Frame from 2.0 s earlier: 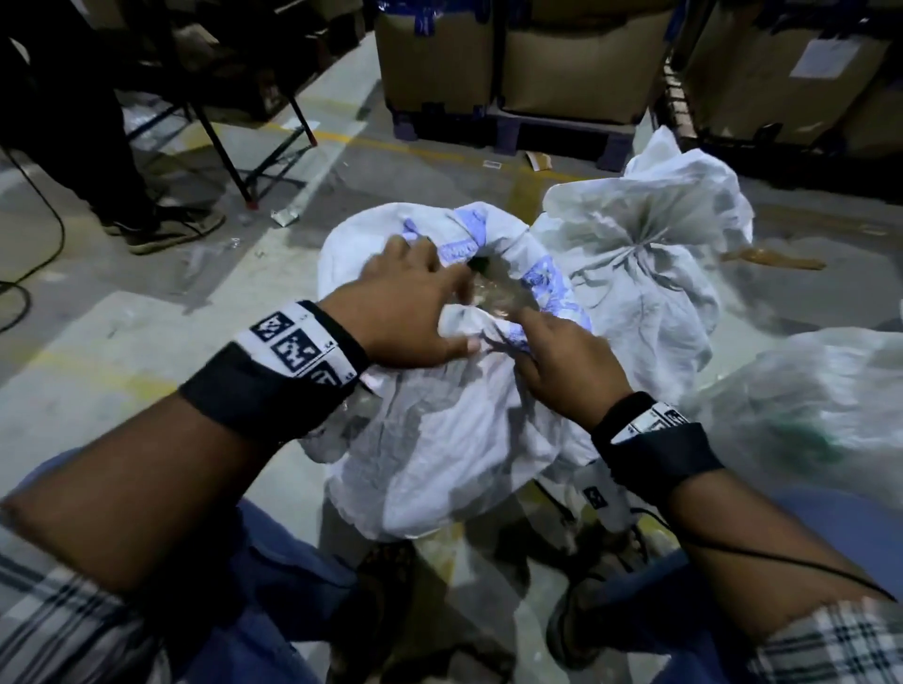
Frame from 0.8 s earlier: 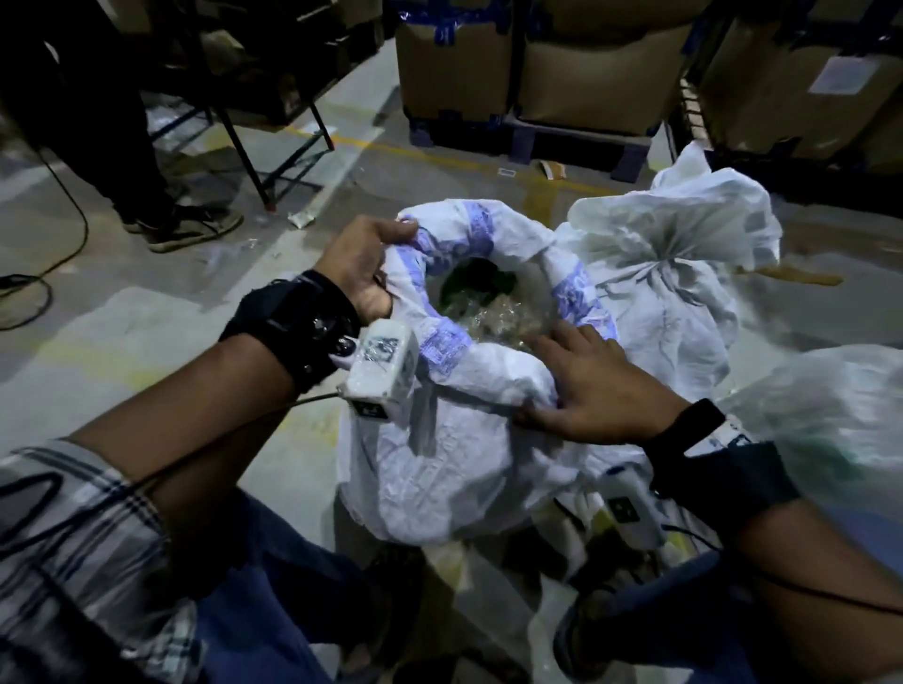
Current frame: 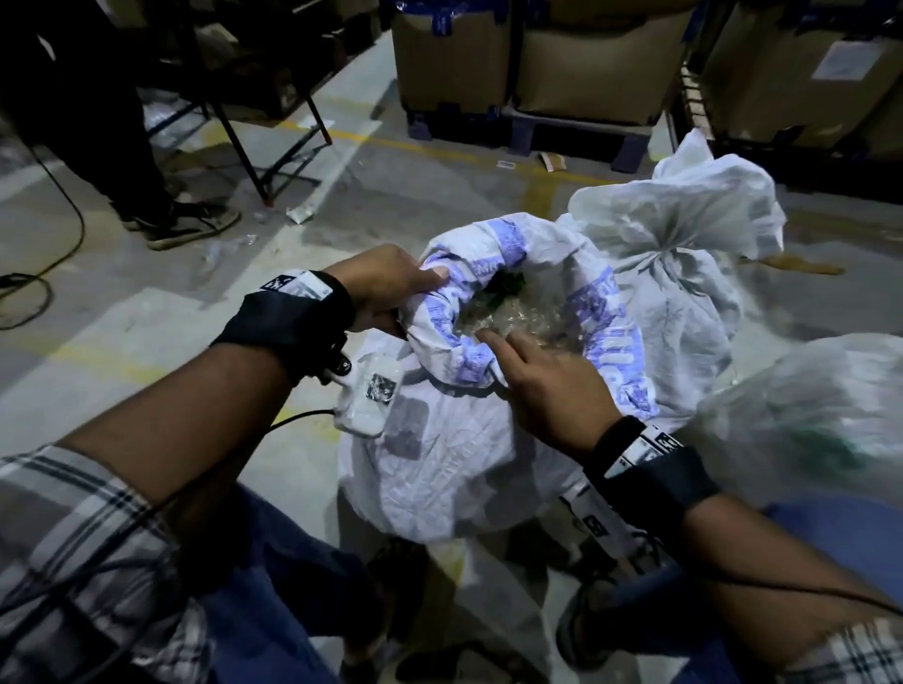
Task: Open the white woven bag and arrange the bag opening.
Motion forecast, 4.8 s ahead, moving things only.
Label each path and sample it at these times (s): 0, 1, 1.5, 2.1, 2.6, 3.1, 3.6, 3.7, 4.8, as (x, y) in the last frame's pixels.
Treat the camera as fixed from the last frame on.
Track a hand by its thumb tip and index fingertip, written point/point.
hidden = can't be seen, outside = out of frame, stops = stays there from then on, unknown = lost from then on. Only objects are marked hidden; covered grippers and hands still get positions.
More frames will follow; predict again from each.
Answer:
white woven bag with blue print: (473, 378) (452, 380) (470, 404) (478, 429) (485, 445) (461, 427) (452, 414) (454, 406) (454, 370)
left hand: (447, 276)/(443, 299) (397, 234)/(397, 253) (472, 279)/(478, 296) (482, 298)/(428, 327) (505, 324)/(489, 316) (418, 269)/(419, 273) (398, 257)/(426, 264) (394, 250)/(424, 253) (371, 277)/(362, 291)
right hand: (509, 394)/(490, 338) (471, 438)/(459, 437) (505, 348)/(526, 292) (558, 309)/(547, 303) (552, 318)/(527, 330) (520, 350)/(544, 339) (545, 319)/(530, 320) (548, 304)/(558, 314) (578, 327)/(572, 310)

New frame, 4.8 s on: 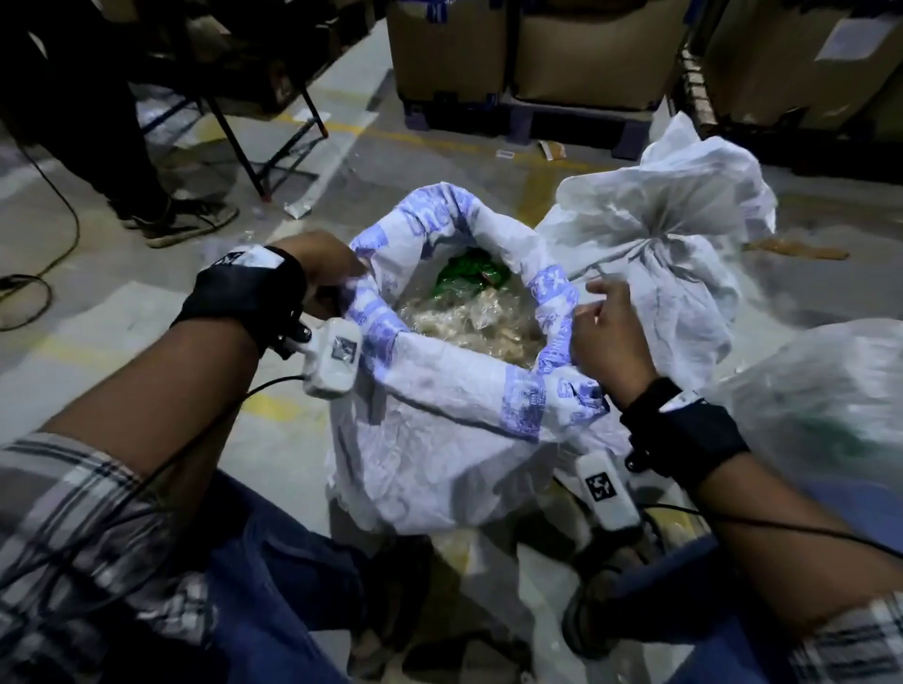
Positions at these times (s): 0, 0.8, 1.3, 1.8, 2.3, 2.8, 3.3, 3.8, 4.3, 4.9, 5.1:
white woven bag with blue print: (454, 364) (447, 352) (452, 361) (430, 346) (434, 345) (456, 364) (478, 382) (462, 382) (452, 351) stops
left hand: (369, 271)/(360, 286) (386, 248)/(334, 266) (389, 305)/(400, 310) (316, 254)/(322, 222) (331, 250)/(362, 257) unknown
right hand: (580, 318)/(574, 301) (540, 336)/(518, 293) (532, 337)/(497, 303) (493, 374)/(504, 322) (546, 349)/(535, 350) unknown

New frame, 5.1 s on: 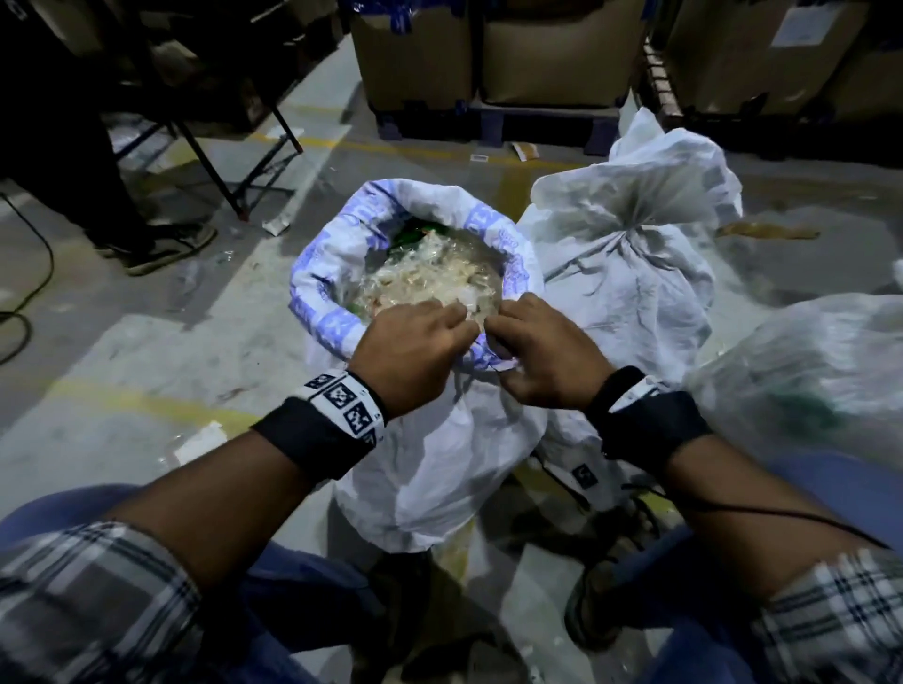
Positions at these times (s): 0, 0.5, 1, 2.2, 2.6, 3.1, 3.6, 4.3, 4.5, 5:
white woven bag with blue print: (423, 360) (447, 381) (441, 389) (474, 445) (456, 443) (462, 419) (439, 409) (444, 392) stops
left hand: (443, 360)/(451, 352) (530, 466)/(503, 416) (362, 281)/(334, 312) (431, 283)/(433, 278) (387, 290)/(387, 298) (396, 275)/(368, 297) (387, 327)/(352, 320) (345, 282)/(340, 302) (343, 273)/(355, 296) (337, 332)/(312, 322)
right hand: (500, 372)/(506, 359) (556, 329)/(569, 345) (565, 340)/(549, 334) (523, 323)/(502, 332) (514, 298)/(526, 317) (543, 335)/(555, 348) (530, 327)/(526, 328) (555, 337)/(538, 344) (552, 318)/(538, 322) (545, 345)/(542, 329)

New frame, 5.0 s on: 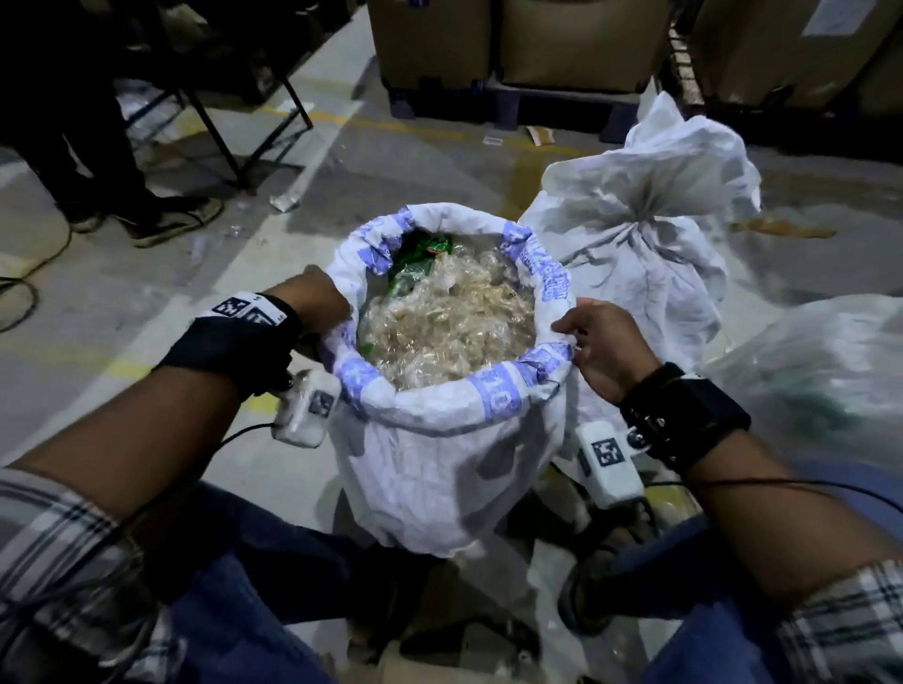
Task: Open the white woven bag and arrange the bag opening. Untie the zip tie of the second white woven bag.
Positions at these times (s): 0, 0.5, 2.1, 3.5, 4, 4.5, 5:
white woven bag with blue print: (449, 375) (445, 353) (371, 269) (413, 262) stops
plain white woven bag: (638, 268) (638, 268) (638, 268) (616, 281) (619, 288) (627, 306) (605, 404)
left hand: (346, 310)/(321, 299) (308, 259)/(319, 260) (292, 265)/(289, 272) (454, 204)/(431, 190) (594, 232)/(580, 242) (621, 238)/(650, 222) (613, 267)/(678, 276)
right hand: (557, 332)/(554, 316) (581, 333)/(556, 322) (453, 250)/(449, 257) (574, 272)/(589, 269) (618, 271)/(637, 248) (647, 301)/(649, 307) (636, 408)/(656, 417)

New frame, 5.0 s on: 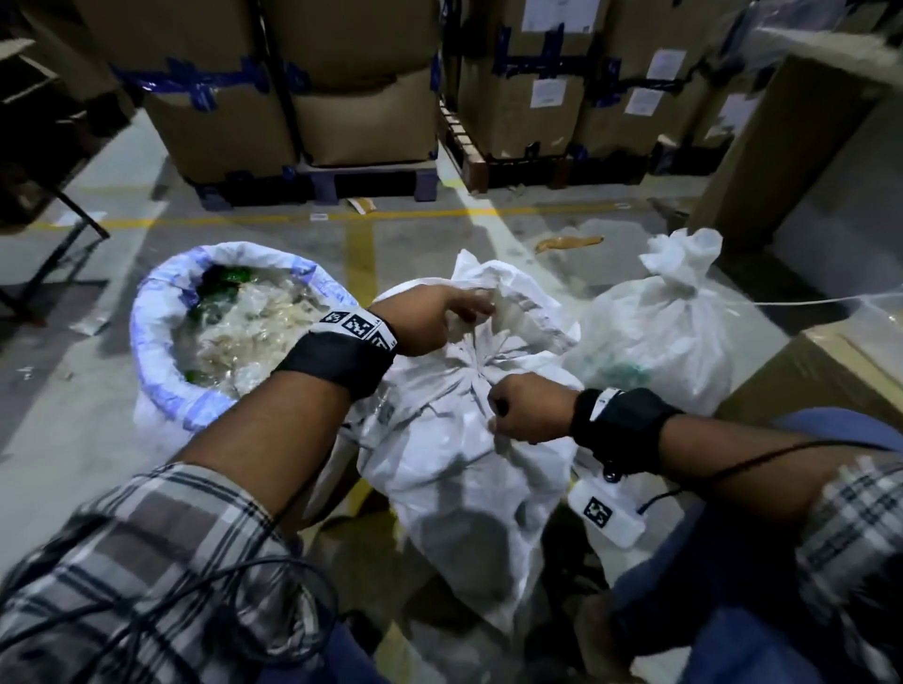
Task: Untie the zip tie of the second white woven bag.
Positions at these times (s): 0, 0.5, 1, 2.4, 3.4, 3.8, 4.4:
plain white woven bag: (468, 430) (467, 402) (474, 396) (476, 402) (487, 411) stops
left hand: (440, 316)/(490, 310) (429, 321)/(454, 309) (467, 324)/(475, 334) (469, 339)/(474, 339) (466, 382)/(482, 368) (469, 368)/(477, 367) (473, 367)/(475, 367)
right hand: (497, 423)/(512, 425) (484, 349)/(492, 347) (454, 370)/(492, 367) (483, 373)/(497, 376) (485, 364)/(482, 375) (494, 362)/(490, 373) (491, 374)/(488, 386)

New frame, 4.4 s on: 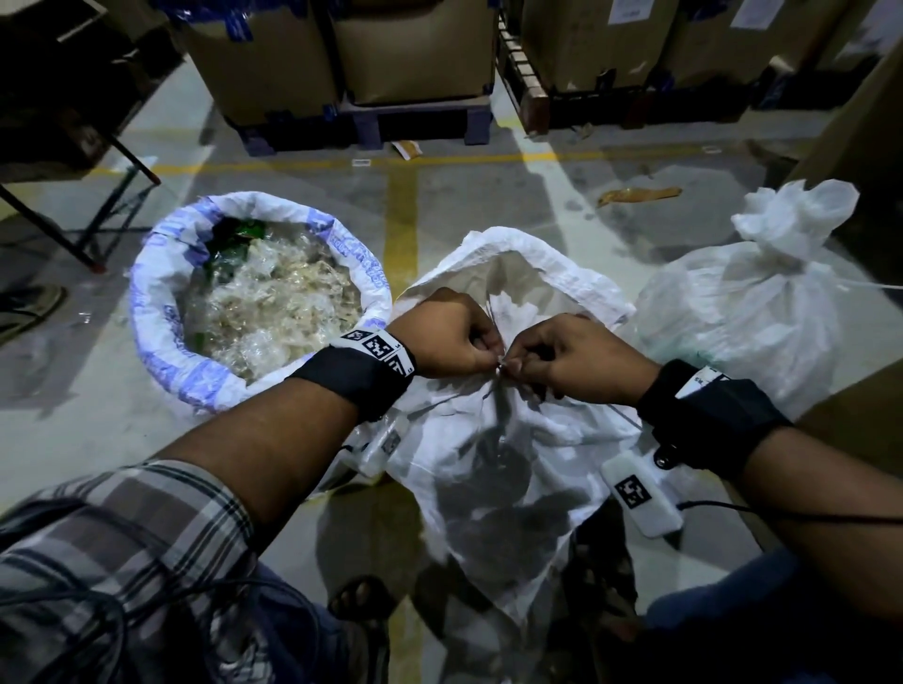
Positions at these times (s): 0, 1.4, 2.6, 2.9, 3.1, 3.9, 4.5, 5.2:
plain white woven bag: (505, 416) (504, 418) (510, 407) (512, 406) (510, 408) (511, 408) (505, 402) (547, 416)
thin white zip tie: (501, 364) (498, 363) (509, 357) (517, 346) (513, 350) (541, 336) (524, 291) (870, 282)
left hand: (496, 355)/(499, 353) (485, 360)/(496, 357) (497, 358)/(506, 356) (484, 343)/(494, 345) (498, 350)/(507, 350) (534, 326)/(535, 322) (443, 243)/(451, 253) (683, 324)/(666, 335)
right hand: (517, 365)/(512, 380) (514, 362)/(511, 366) (523, 351)/(527, 357) (553, 335)/(547, 341) (527, 353)/(519, 352) (552, 350)/(542, 352) (563, 319)/(554, 332) (833, 279)/(832, 278)

